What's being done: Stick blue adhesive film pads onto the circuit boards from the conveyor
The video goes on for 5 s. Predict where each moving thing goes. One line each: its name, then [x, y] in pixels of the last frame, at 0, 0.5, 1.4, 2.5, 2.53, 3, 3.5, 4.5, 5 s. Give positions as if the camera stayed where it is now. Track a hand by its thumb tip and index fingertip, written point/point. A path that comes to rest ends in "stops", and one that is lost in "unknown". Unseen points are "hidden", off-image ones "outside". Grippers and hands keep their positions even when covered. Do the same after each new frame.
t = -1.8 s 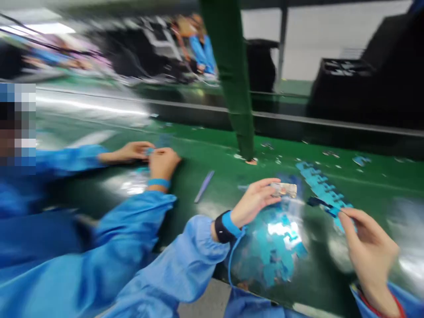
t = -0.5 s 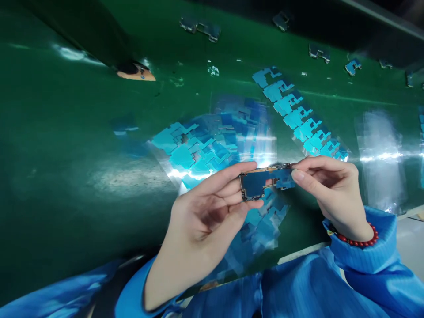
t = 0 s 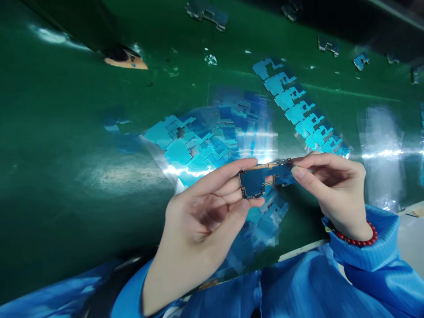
small notched circuit board: [266, 177] [266, 177] [265, 176] [265, 176] [264, 175] [261, 177] [261, 176] [260, 177] [270, 82]
blue adhesive film pad: [266, 178] [265, 178] [264, 177] [264, 176] [264, 175] [261, 177] [261, 176] [260, 177] [270, 82]
left hand: [258, 195]/[259, 161] [256, 195]/[258, 160] [255, 194]/[256, 161] [256, 191]/[256, 162] [255, 191]/[256, 162] [257, 183]/[255, 168] [252, 180]/[252, 167] [257, 179]/[251, 165] [149, 120]/[159, 126]
right hand: [290, 172]/[295, 167] [290, 171]/[294, 167] [289, 171]/[292, 165] [287, 173]/[290, 168] [287, 173]/[290, 168] [284, 176]/[287, 172] [284, 175]/[286, 173] [279, 181]/[278, 178] [282, 79]/[280, 97]

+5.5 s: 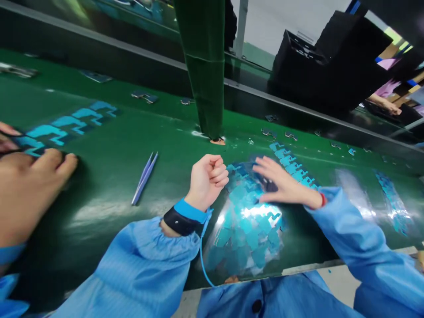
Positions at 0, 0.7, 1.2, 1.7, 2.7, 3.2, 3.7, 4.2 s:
blue adhesive film pad: hidden hidden hidden [266, 196] [264, 190] [273, 189] [268, 187] [269, 188]
clear backing sheet of blue pads: [252, 208] [258, 187] [258, 186] [257, 198] [257, 199] [258, 212] stops
left hand: [220, 158]/[215, 167] [265, 192]/[263, 197] [268, 196]/[268, 197] [266, 191]/[266, 200] [268, 188]/[269, 195] [259, 187]/[259, 177] [259, 187]/[259, 190] [259, 189]/[261, 193]
right hand: [260, 192]/[256, 166] [266, 203]/[264, 187] [270, 198]/[267, 191] [268, 201]/[267, 196] [271, 207]/[263, 205] [279, 189]/[278, 189] stops

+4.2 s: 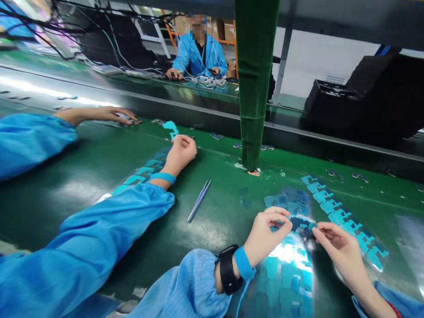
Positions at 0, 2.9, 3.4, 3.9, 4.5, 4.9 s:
small notched circuit board: hidden [282, 213] [290, 216] [304, 238] [302, 241] [301, 241]
blue adhesive film pad: [301, 225] hidden [318, 235] [305, 240] [302, 243] [301, 244]
left hand: [291, 225]/[292, 230] [281, 214]/[282, 207] [285, 217]/[288, 207] [299, 248]/[305, 228] [297, 252]/[303, 230] [296, 254]/[302, 229]

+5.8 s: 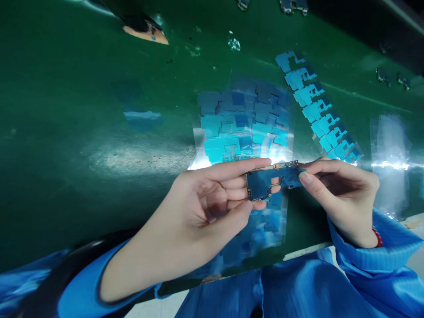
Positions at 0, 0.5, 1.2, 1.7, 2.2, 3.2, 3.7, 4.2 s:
small notched circuit board: [272, 179] [274, 179] [275, 177] [277, 176] [289, 173] hidden hidden [268, 1]
blue adhesive film pad: [272, 179] [274, 179] [275, 177] [277, 176] [289, 173] hidden hidden [268, 1]
left hand: [266, 201]/[276, 161] [268, 199]/[274, 162] [269, 194]/[269, 163] [266, 186]/[266, 166] [265, 185]/[263, 166] [267, 177]/[260, 158] [266, 175]/[262, 150] [213, 134]/[226, 125]
right hand: [299, 177]/[301, 176] [298, 177]/[300, 176] [296, 179]/[298, 177] [294, 181]/[296, 180] [293, 180]/[296, 179] [300, 176]/[293, 152] [292, 177]/[285, 190] [276, 15]/[277, 23]

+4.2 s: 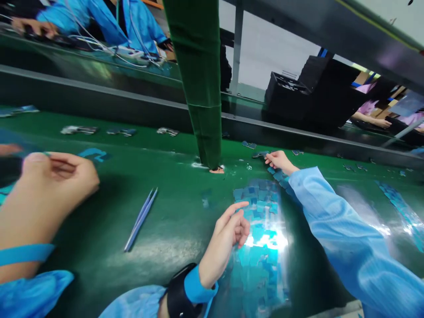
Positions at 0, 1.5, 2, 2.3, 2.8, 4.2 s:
small notched circuit board: [260, 155] [278, 160] stops
blue adhesive film pad: [260, 155] [278, 160] stops
clear backing sheet of blue pads: [258, 234] [267, 238] [269, 235] [265, 237] [263, 237] [245, 218]
left hand: [247, 207]/[248, 203] [264, 223]/[259, 224] [260, 220]/[257, 220] [258, 218]/[256, 219] [256, 217]/[255, 219] [252, 230]/[259, 222]
right hand: [264, 155]/[265, 156] [274, 232]/[269, 217] [277, 231]/[276, 217] [280, 234]/[278, 222] [282, 228]/[280, 229] [212, 133]/[215, 130]

